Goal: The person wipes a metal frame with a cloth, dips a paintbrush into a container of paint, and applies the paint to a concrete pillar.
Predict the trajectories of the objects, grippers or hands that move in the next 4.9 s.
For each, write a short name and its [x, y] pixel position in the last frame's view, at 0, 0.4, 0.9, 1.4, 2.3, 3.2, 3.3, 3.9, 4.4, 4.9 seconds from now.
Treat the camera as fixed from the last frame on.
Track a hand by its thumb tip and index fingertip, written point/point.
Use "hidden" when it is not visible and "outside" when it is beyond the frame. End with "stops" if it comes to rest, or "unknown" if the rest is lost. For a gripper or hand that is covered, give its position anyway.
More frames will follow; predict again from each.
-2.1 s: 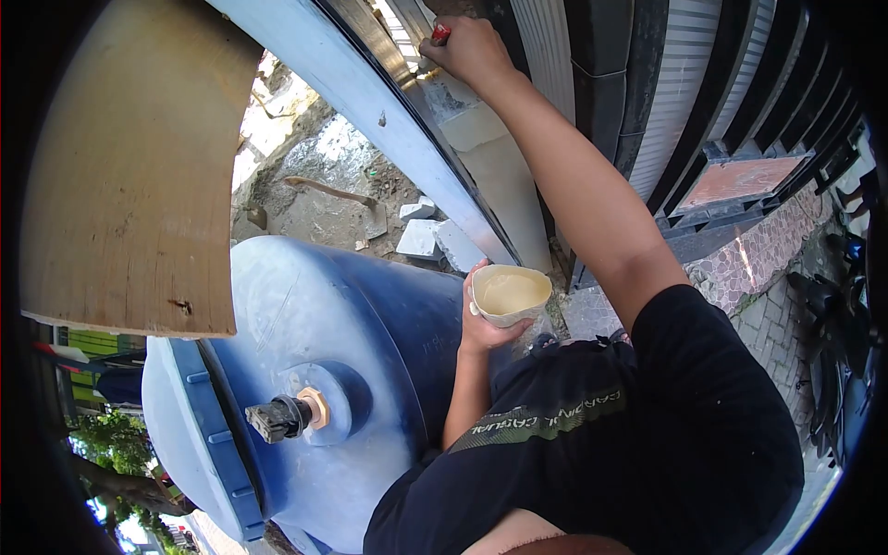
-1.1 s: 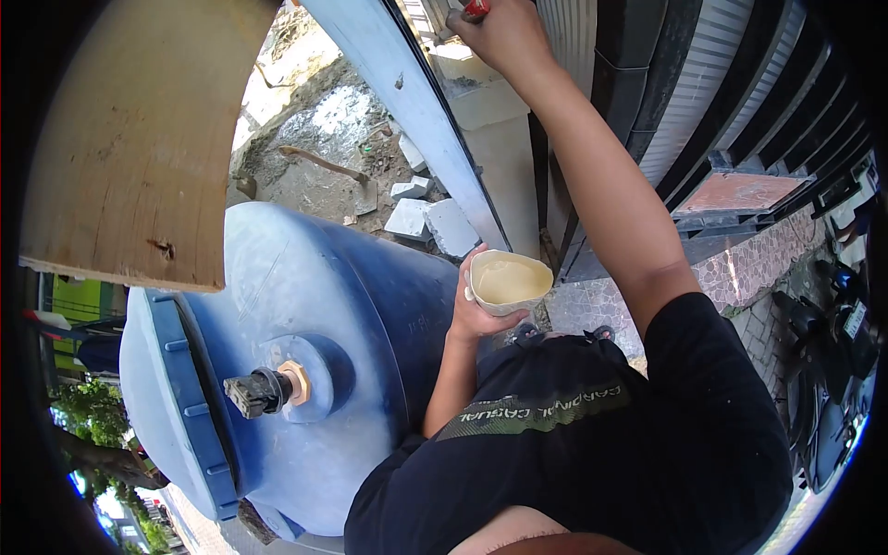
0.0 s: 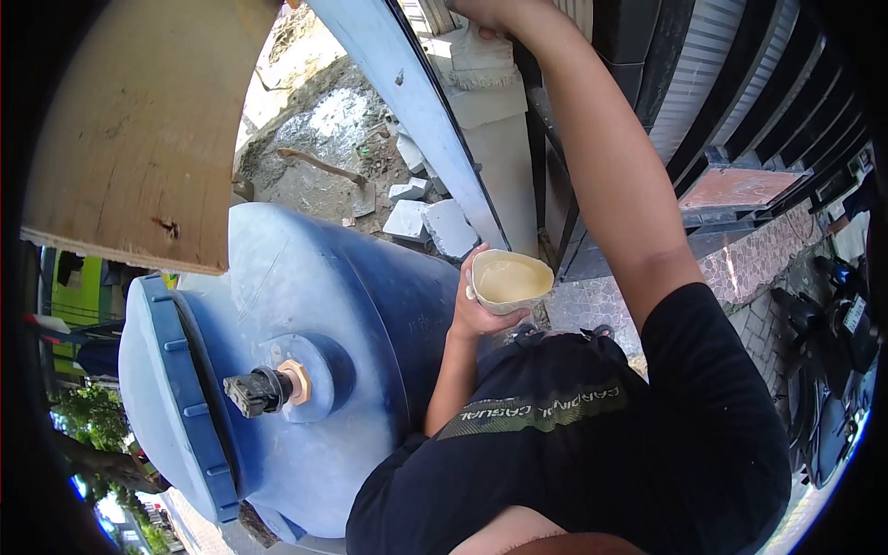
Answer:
paintbrush with red-tipped handle: [481, 42] [463, 27] [476, 25] [461, 55] [479, 48] [480, 49] [468, 63] [486, 78] [517, 85] [567, 138]
small plastic paint container: [509, 280] [508, 285] [508, 285] [509, 285] [510, 279] [514, 282] [514, 282] [511, 282] [507, 290] [518, 303]
left hand: [526, 317]/[483, 247] [528, 318]/[482, 249] [526, 319]/[481, 251] [527, 318]/[484, 251] [529, 313]/[488, 245] [530, 316]/[490, 247] [529, 315]/[489, 248] [526, 315]/[486, 247] [528, 319]/[484, 251] [554, 326]/[484, 268]
right hand: [465, 4]/[481, 5] outside [473, 16]/[480, 13] [455, 48]/[465, 42] [473, 48]/[485, 48] [472, 49]/[484, 46] [468, 53]/[480, 50] [477, 72]/[492, 73] [510, 84]/[519, 81] [557, 159]/[566, 135]

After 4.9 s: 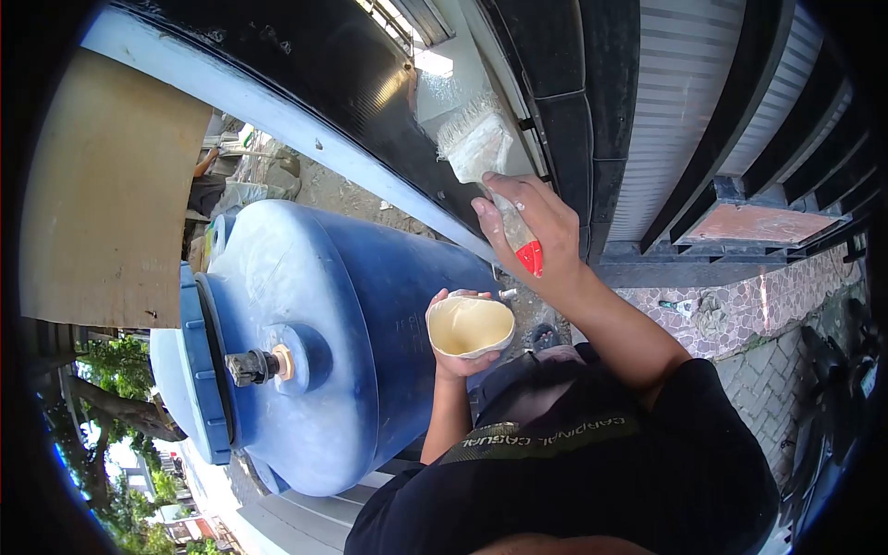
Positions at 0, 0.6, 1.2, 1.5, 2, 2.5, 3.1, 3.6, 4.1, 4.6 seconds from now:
paintbrush with red-tipped handle: [494, 183] [473, 139] [447, 104] [455, 152] [434, 74] [436, 111] [430, 78] [436, 78] [450, 64] [443, 76]
small plastic paint container: [469, 327] [486, 335] [442, 319] [445, 307] [442, 303] [440, 300] [446, 300] [443, 294] stops
left hand: [500, 355]/[443, 290] [514, 363]/[452, 303] [463, 354]/[417, 284] [464, 343]/[421, 271] unknown
right hand: [483, 205]/[491, 181] [467, 157]/[472, 132] [431, 102]/[446, 93] [445, 152]/[457, 144] [424, 79]/[441, 76] [424, 106]/[440, 101] [424, 74]/[445, 66] [428, 72]/[448, 67] [440, 56]/[465, 60] [433, 64]/[458, 65]

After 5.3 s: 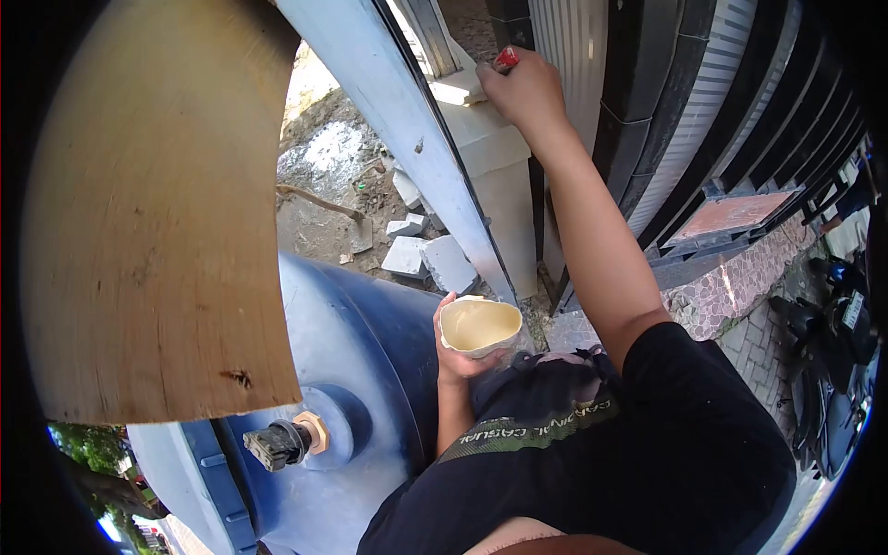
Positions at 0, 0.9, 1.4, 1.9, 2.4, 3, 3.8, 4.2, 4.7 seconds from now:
paintbrush with red-tipped handle: [490, 78] [453, 59] [492, 91] [492, 82] [492, 73] [444, 58] [480, 85] [441, 56] [420, 43]
right hand: [480, 65]/[496, 68] [447, 59]/[463, 59] [471, 49]/[483, 55] unknown

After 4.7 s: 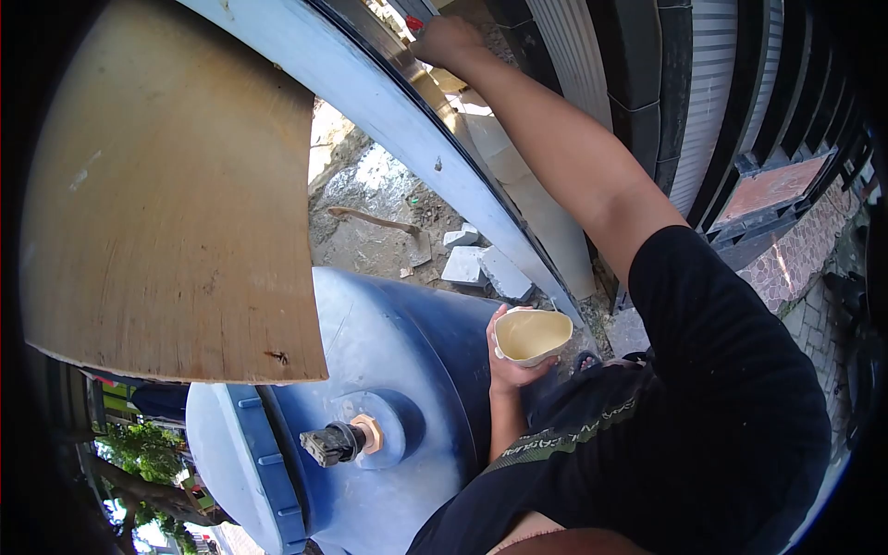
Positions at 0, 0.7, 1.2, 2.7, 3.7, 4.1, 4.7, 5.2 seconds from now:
paintbrush with red-tipped handle: [436, 62] [459, 84] [489, 71] [486, 100] [482, 108] [511, 119] [504, 80] [521, 90]
right hand: [423, 50]/[433, 44] [454, 80]/[466, 74] [486, 63]/[496, 58] [481, 92]/[492, 87] [483, 106]/[490, 95] [504, 116]/[512, 109] [502, 74]/[513, 74] [509, 81]/[522, 84]

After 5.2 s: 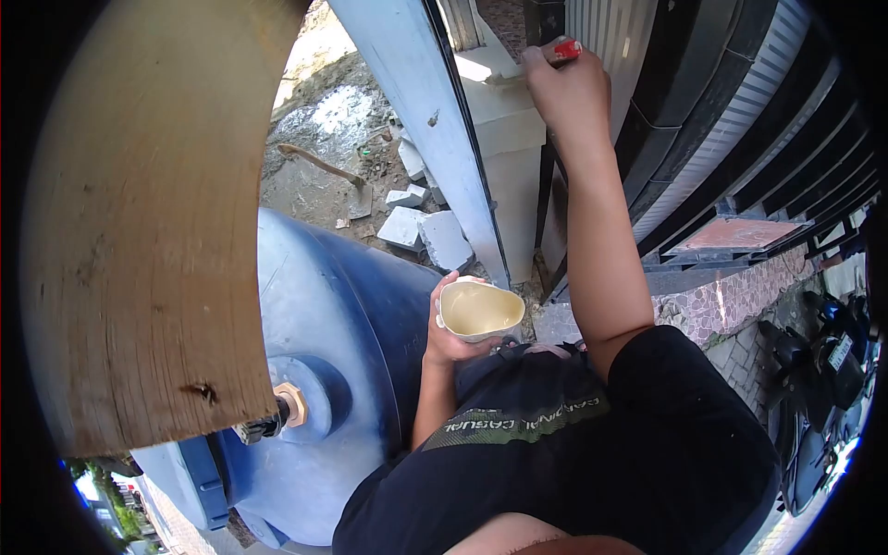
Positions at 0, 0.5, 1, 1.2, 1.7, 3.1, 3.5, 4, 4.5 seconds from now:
paintbrush with red-tipped handle: [536, 67] [525, 100] [505, 103] [517, 67] [512, 102] [507, 57] [482, 21] [512, 59] [468, 17]
small plastic paint container: [480, 311] [476, 309] [481, 313] [480, 311] [474, 313] [488, 325] stops
left hand: [500, 343]/[455, 271] [497, 343]/[450, 272] [501, 344]/[455, 274] [500, 343]/[454, 273] [496, 345]/[448, 277] [505, 359]/[462, 284] stops
right hand: [527, 54]/[537, 61] [525, 88]/[537, 93] [500, 92]/[514, 89] [509, 66]/[519, 68] [510, 93]/[519, 95] [486, 10]/[497, 8] outside [504, 51]/[516, 47] [469, 13]/[481, 7]

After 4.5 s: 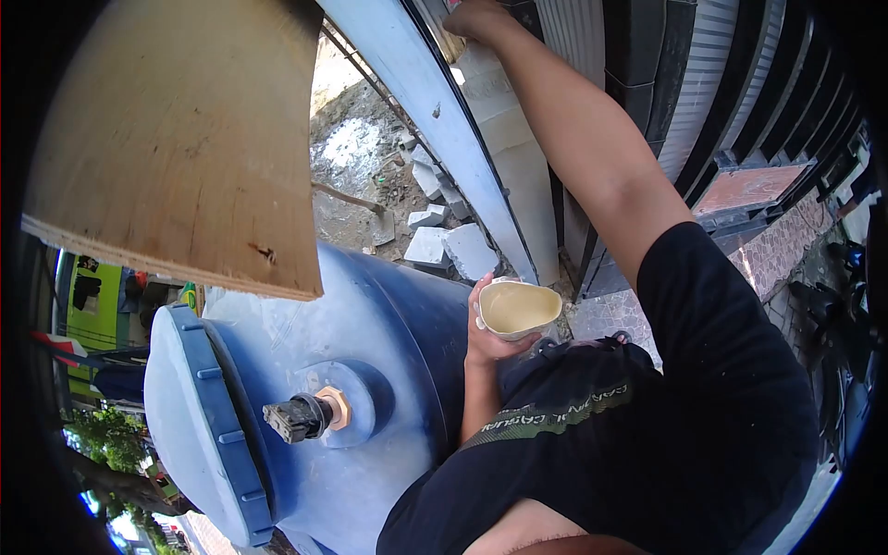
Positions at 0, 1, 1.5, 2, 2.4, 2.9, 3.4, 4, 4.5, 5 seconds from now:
paintbrush with red-tipped handle: [452, 31] [553, 124] [536, 178] [541, 176] [559, 147] [548, 136] [533, 168] [527, 166] [554, 148] [553, 139]
right hand: [452, 26]/[462, 20] [548, 128]/[554, 119] [535, 188]/[544, 184] [540, 192]/[549, 184] [550, 148]/[557, 144] [544, 143]/[551, 134] [532, 181]/[542, 174] [526, 179]/[534, 172] [549, 148]/[554, 144] [553, 146]/[562, 140]

